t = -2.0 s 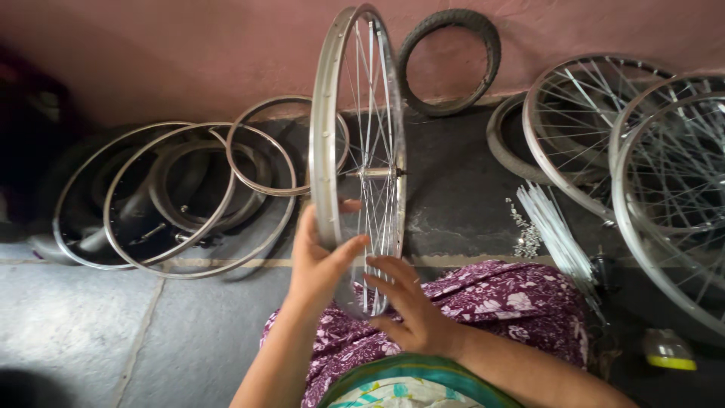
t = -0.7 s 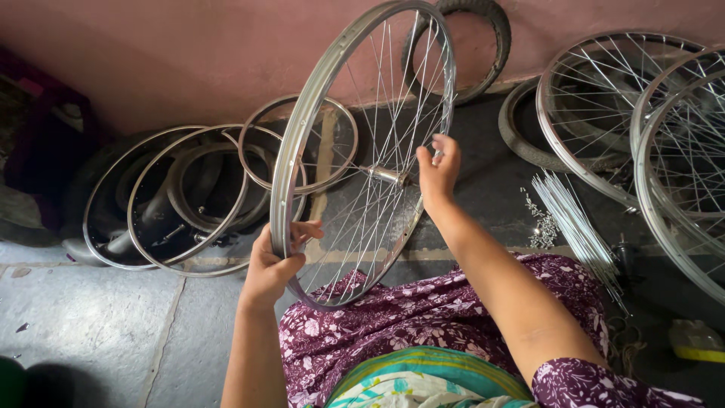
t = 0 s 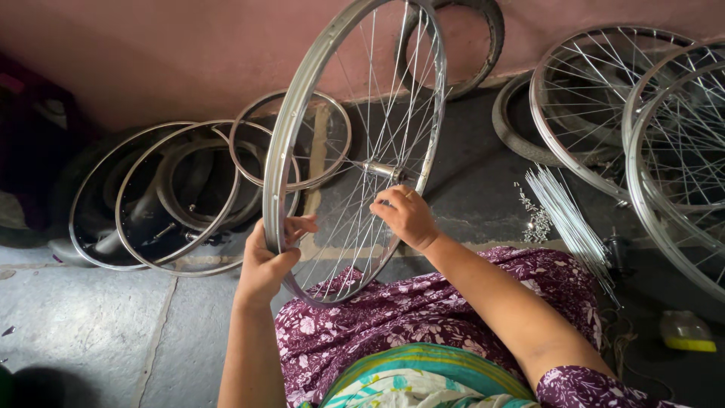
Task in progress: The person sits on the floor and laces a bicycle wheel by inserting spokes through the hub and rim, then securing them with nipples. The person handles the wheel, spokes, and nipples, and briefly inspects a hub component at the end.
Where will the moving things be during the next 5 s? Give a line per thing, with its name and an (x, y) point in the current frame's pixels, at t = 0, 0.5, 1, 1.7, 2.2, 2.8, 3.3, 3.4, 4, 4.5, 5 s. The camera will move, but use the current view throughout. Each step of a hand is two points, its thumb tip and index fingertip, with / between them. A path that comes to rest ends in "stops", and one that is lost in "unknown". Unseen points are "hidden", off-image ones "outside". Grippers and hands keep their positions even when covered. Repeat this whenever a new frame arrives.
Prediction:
silver spoked bicycle wheel: (360, 156) (353, 155) (356, 155) (357, 157) (360, 154) (374, 148) (380, 150) (377, 150) (371, 150) (363, 167) (355, 162)
left hand: (295, 254)/(289, 233) (292, 254)/(286, 229) (297, 256)/(291, 232) (300, 259)/(294, 235) (299, 248)/(294, 223) (317, 229)/(319, 181) (330, 242)/(331, 200) (329, 244)/(331, 203) (317, 272)/(316, 243) (333, 206)/(326, 173) (319, 245)/(323, 218)
right hand: (376, 210)/(371, 208) (406, 139)/(405, 140) (375, 180)/(371, 175) (397, 139)/(403, 132) (416, 216)/(392, 210) (377, 181)/(361, 169) (364, 166)/(356, 150) (363, 155)/(378, 161) (365, 156)/(361, 151) (349, 184)/(344, 181) (524, 199)/(524, 194)

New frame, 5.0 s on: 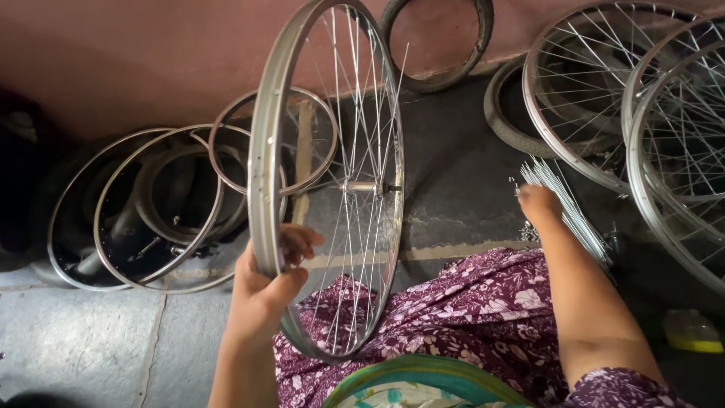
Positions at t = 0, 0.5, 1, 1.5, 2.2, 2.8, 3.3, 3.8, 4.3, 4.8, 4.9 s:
silver spoked bicycle wheel: (334, 181) (330, 166) (338, 170) (343, 181) (369, 179) (390, 180) (385, 183) (385, 184) (377, 192) stops
small metal spoke nipple: hidden hidden hidden hidden hidden (431, 354) (445, 359) (455, 233) (414, 230) hidden hidden
left hand: (299, 277)/(302, 246) (289, 274)/(290, 248) (310, 261)/(316, 234) (329, 249)/(340, 231) (404, 214)/(403, 201) (423, 215)/(436, 213) (417, 223)/(428, 222) (423, 213)/(432, 207) stops
right hand: (520, 193)/(520, 188) (530, 210)/(531, 210) (499, 212)/(504, 207) (561, 267)/(545, 258) (469, 300)/(463, 290) (432, 358)/(431, 347) (446, 363)/(447, 354) (466, 237)/(462, 225) (425, 232)/(414, 223) (420, 232)/(414, 226) (419, 231)/(415, 226)

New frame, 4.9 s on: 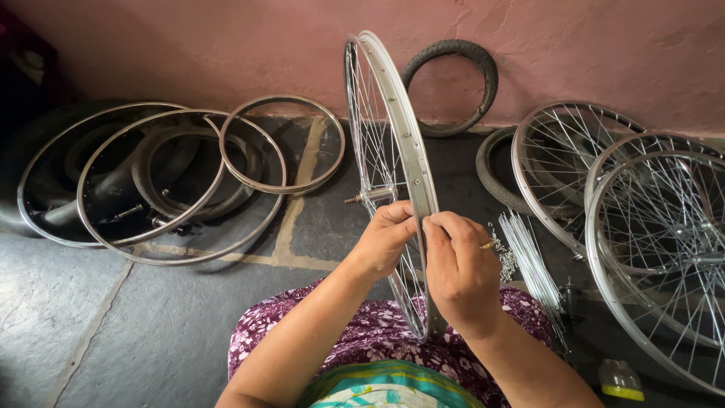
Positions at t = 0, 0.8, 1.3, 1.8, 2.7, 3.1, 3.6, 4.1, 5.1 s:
silver spoked bicycle wheel: (393, 187) (392, 187) (394, 187) (398, 195) (376, 193) (401, 188) (398, 189) (398, 192) (347, 186)
left hand: (420, 219)/(431, 214) (419, 222)/(429, 217) (424, 230)/(435, 224) (427, 233)/(440, 233) (411, 245)/(418, 255) (422, 240)/(429, 233) (420, 233)/(437, 224) (421, 233)/(436, 223) (284, 282)/(295, 234)
right hand: (428, 224)/(429, 216) (428, 226)/(427, 217) (446, 259)/(448, 233) (434, 298)/(457, 259) (396, 315)/(406, 271) (409, 314)/(443, 267) (407, 313)/(441, 270) (415, 320)/(455, 283) (402, 193)/(416, 167)

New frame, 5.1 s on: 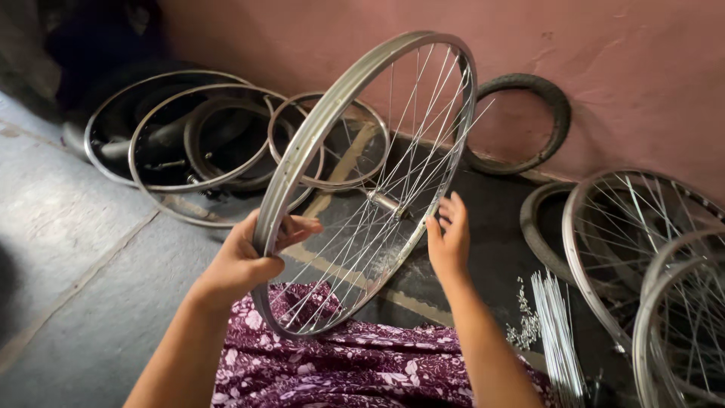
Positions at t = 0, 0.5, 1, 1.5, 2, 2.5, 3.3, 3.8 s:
silver spoked bicycle wheel: (372, 190) (372, 199) (383, 206) (382, 207) (384, 198) (378, 206) (386, 200) (396, 193)
left hand: (274, 267)/(299, 221) (285, 281)/(307, 243) (302, 298)/(316, 267) (295, 300)/(315, 267) (305, 318)/(307, 278) (349, 248)/(366, 214) (310, 290)/(335, 261) (319, 286)/(344, 254)
right hand: (430, 216)/(452, 193) (396, 205)/(391, 183) (376, 225)/(355, 200) (380, 210)/(380, 203) (379, 212)/(377, 209) (377, 224)/(373, 219) (515, 320)/(515, 319) (501, 299)/(501, 293)

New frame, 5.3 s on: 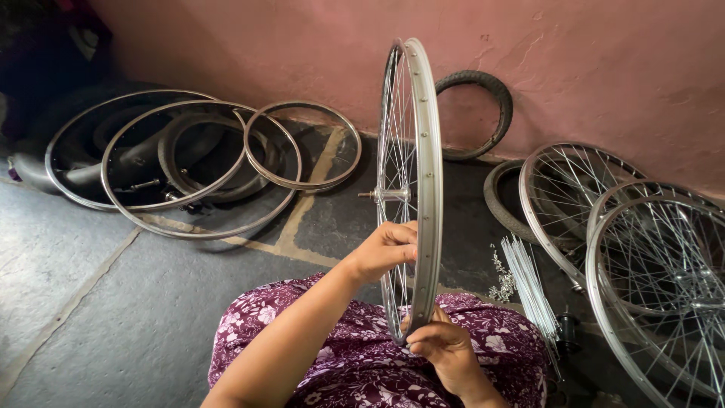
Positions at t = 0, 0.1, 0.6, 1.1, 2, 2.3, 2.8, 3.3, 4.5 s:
silver spoked bicycle wheel: (407, 194) (410, 195) (393, 192) (397, 193) (395, 191) (395, 190) (399, 190) (400, 191) (386, 192)
small metal spoke nipple: (408, 346) (411, 348) (424, 311) (440, 264) hidden hidden hidden hidden hidden
left hand: (420, 257)/(427, 256) (423, 259)/(432, 259) (422, 246)/(428, 251) (424, 251)/(428, 252) (424, 253)/(432, 254) (420, 258)/(432, 252) (429, 257)/(442, 262) (427, 260)/(439, 257) (377, 210)/(359, 174)
right hand: (415, 350)/(408, 342) (419, 354)/(412, 345) (456, 321)/(454, 315) (445, 269)/(444, 256) (430, 265)/(430, 256) (427, 274)/(427, 260) (460, 292)/(477, 264) (412, 322)/(437, 287) (380, 335)/(399, 283)

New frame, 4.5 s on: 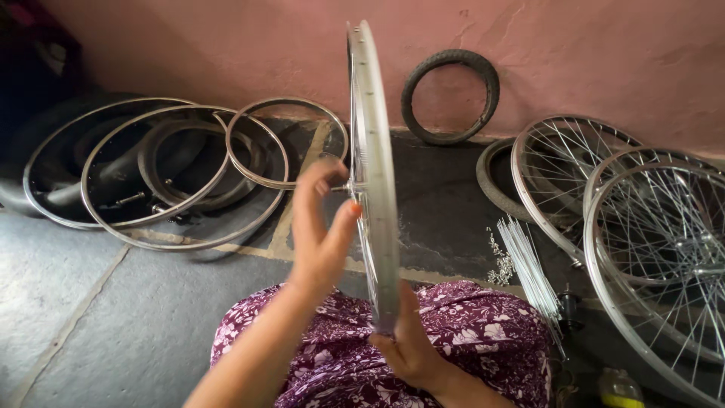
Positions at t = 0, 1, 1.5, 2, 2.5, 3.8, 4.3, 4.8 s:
silver spoked bicycle wheel: (370, 187) (381, 164) (368, 156) (356, 156) (365, 157) (393, 78) (645, 248) (718, 315)
left hand: (356, 211)/(334, 174) (370, 100)/(380, 51) (358, 84)/(358, 38) (334, 80)/(332, 36) (338, 81)/(337, 37) (271, 138)/(255, 65) (498, 217)/(500, 186) (573, 259)/(558, 240)
right hand: (375, 335)/(391, 280) (448, 150)/(487, 103) (368, 207)/(355, 171) (420, 136)/(398, 100) (404, 212)/(406, 166) (490, 233)/(494, 217) outside outside

